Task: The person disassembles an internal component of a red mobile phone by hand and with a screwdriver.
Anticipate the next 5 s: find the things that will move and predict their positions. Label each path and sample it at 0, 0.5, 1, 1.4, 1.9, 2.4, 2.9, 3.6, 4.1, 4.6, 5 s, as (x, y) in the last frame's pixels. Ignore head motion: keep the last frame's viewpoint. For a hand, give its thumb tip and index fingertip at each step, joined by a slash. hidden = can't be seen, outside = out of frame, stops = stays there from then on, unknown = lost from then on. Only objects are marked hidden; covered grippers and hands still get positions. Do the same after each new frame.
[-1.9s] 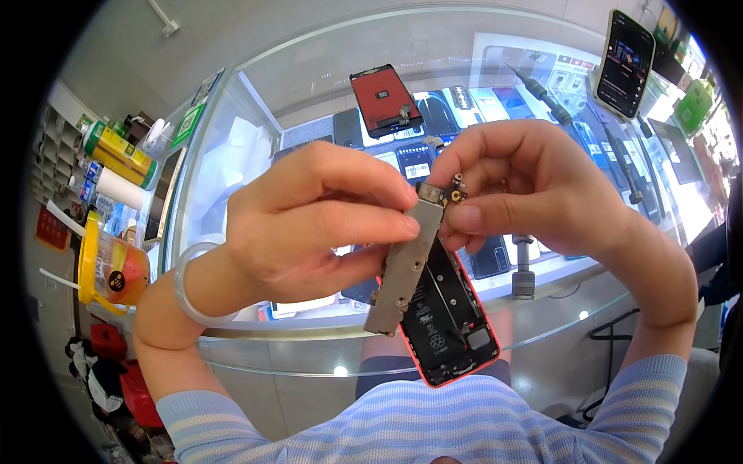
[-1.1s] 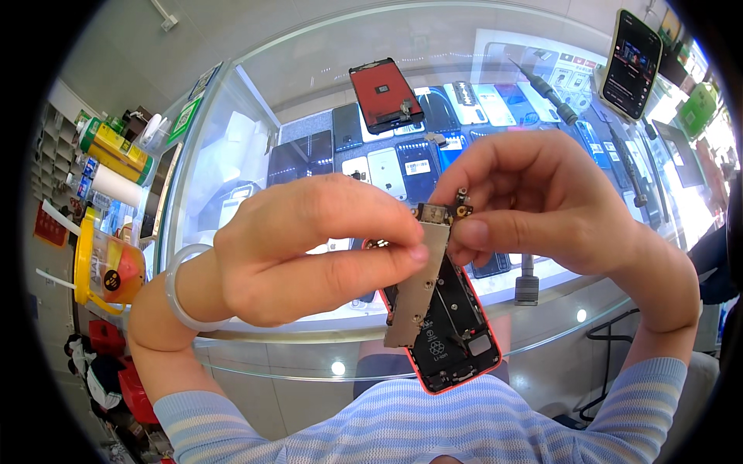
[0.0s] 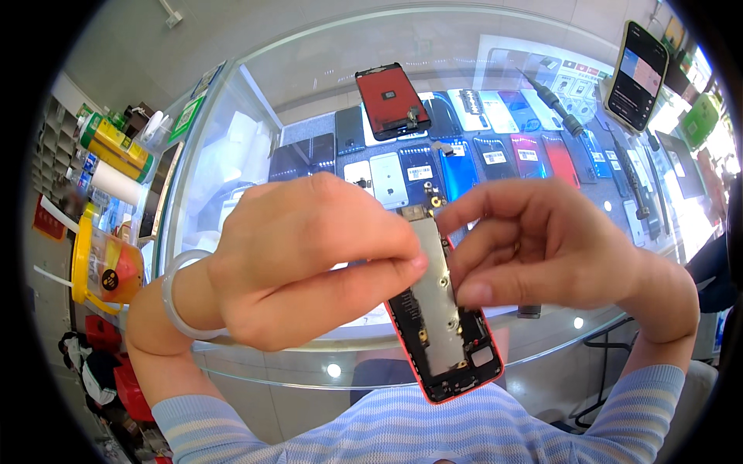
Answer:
phone logic board with metal shield: (435, 288) (455, 276) (479, 243) (488, 243) (488, 266) (483, 297) (480, 294) (492, 264) (475, 285) (472, 279) (482, 277)
left hand: (383, 261)/(407, 273) (385, 230)/(419, 223) (404, 236)/(431, 201) (402, 237)/(429, 223) (390, 260)/(397, 249) (399, 260)/(400, 251) (398, 261)/(402, 252) (395, 258)/(395, 251) stops
right hand: (462, 301)/(422, 234) (458, 334)/(471, 220) (499, 256)/(456, 225) (491, 292)/(475, 209) (495, 294)/(484, 264) (503, 332)/(488, 301) (513, 332)/(481, 295) (492, 312)/(505, 294) (498, 315)/(474, 309) (492, 307)/(467, 304) (489, 302)/(472, 295)

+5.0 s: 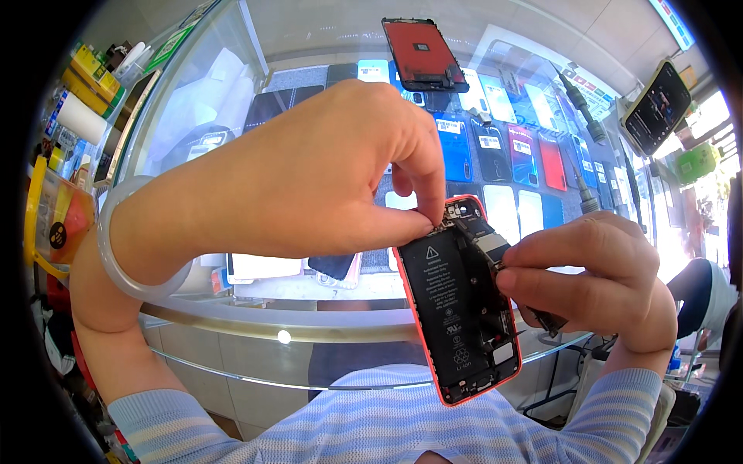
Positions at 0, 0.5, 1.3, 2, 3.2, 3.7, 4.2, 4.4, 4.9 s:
phone logic board with metal shield: (511, 266) (525, 254) (516, 258) (359, 184) (425, 290) (407, 301) (405, 301) (407, 303) (396, 293)
left hand: (407, 226)/(414, 221) (425, 222)/(420, 206) (436, 234)/(452, 210) (402, 219)/(434, 178) (370, 226)/(402, 212) (373, 225)/(406, 223) (368, 213)/(411, 214) (372, 214)/(412, 212) (368, 214)/(403, 214)
right hand: (510, 293)/(505, 285) (536, 273)/(526, 271) (516, 290)/(513, 271) (466, 216)/(469, 206) (477, 242)/(450, 226) (479, 245)/(450, 228) (483, 243)/(446, 229) (481, 239)/(446, 227) (459, 223)/(460, 208)

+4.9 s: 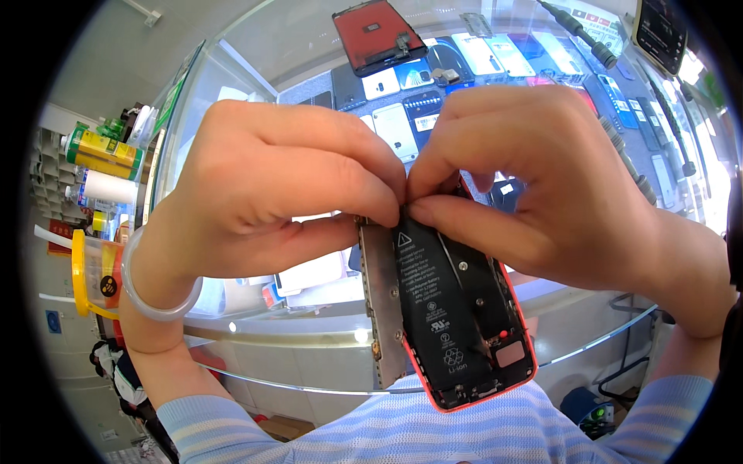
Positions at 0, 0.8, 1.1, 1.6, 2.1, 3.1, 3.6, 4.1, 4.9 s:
phone logic board with metal shield: (382, 295) (378, 289) (385, 286) (394, 297) (399, 292) (402, 298) stops
left hand: (344, 217)/(371, 211) (343, 219)/(377, 207) (333, 207)/(377, 200) (338, 216)/(375, 211) (345, 214)/(368, 205) (352, 216)/(364, 205) stops
right hand: (440, 206)/(433, 189) (429, 190)/(426, 180) (432, 188)/(433, 180) (463, 205)/(437, 192) (458, 202)/(431, 191) (454, 213)/(428, 204) (452, 214)/(425, 204) (445, 220)/(423, 210) (444, 229)/(423, 216)

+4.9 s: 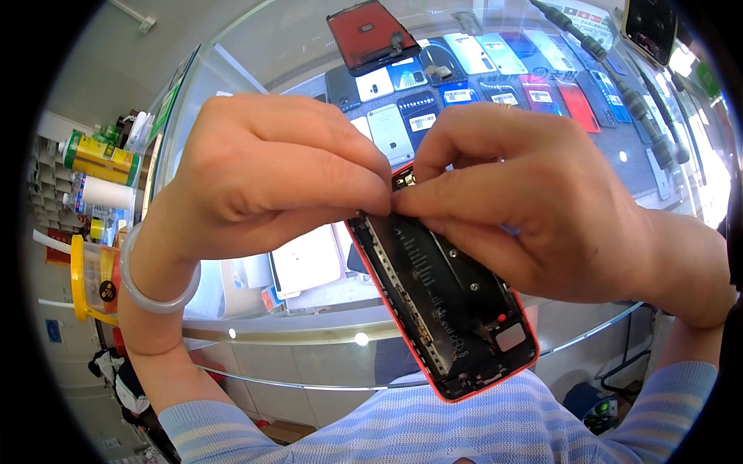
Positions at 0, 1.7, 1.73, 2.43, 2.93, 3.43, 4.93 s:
right hand: (440, 223)/(420, 210) (435, 229)/(416, 213) (436, 229)/(417, 213) (434, 225)/(413, 212) (440, 223)/(422, 207) (437, 228)/(420, 209) (434, 204)/(434, 155)

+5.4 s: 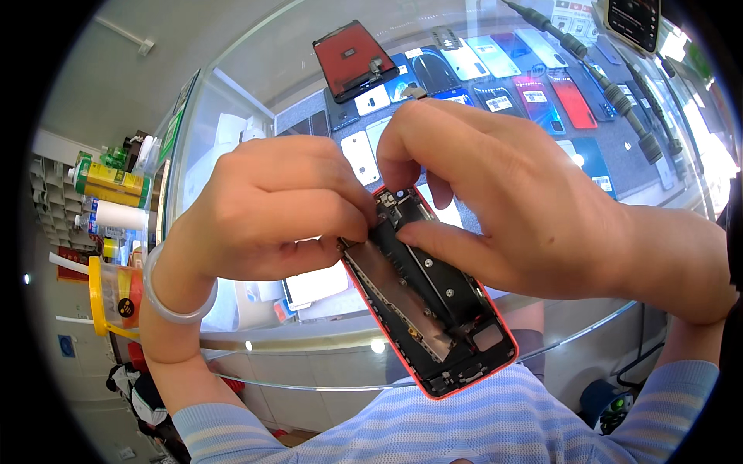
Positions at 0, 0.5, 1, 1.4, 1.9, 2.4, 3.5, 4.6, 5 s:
phone logic board with metal shield: (395, 296) (392, 300) (412, 285) (406, 291) (379, 307) (346, 326) (319, 314) (323, 312) (330, 316)
open red phone body with battery: (420, 291) (420, 291) (420, 291) (420, 291) (400, 309) (388, 345) (369, 356) (370, 352) (373, 351)
left hand: (337, 234)/(351, 227) (345, 242)/(349, 232) (359, 231)/(369, 228) (355, 231)/(362, 230) (360, 238)/(378, 240) (339, 292)/(367, 285) (362, 311)/(369, 258) (359, 313)/(373, 265) (372, 315)/(385, 278)
right hand: (422, 224)/(407, 177) (419, 229)/(410, 184) (409, 348)/(419, 258) (426, 228)/(421, 166) (466, 237)/(428, 211) (451, 269)/(436, 255) (423, 255)/(421, 241) (426, 252)/(429, 237) (435, 249)/(430, 238)

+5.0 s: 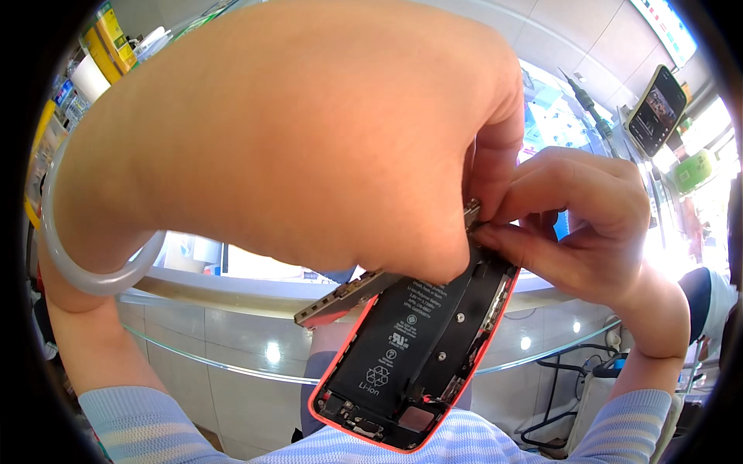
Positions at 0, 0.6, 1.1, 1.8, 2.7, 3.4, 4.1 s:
phone logic board with metal shield: (387, 270) (391, 267) (389, 273) (389, 284) (390, 272) (388, 273) (384, 292)
left hand: (471, 269)/(485, 233) (445, 251)/(455, 213) (460, 259)/(476, 215) (458, 270)/(473, 230) (469, 266)/(470, 227) (427, 257)/(437, 211) (426, 271)/(431, 223)

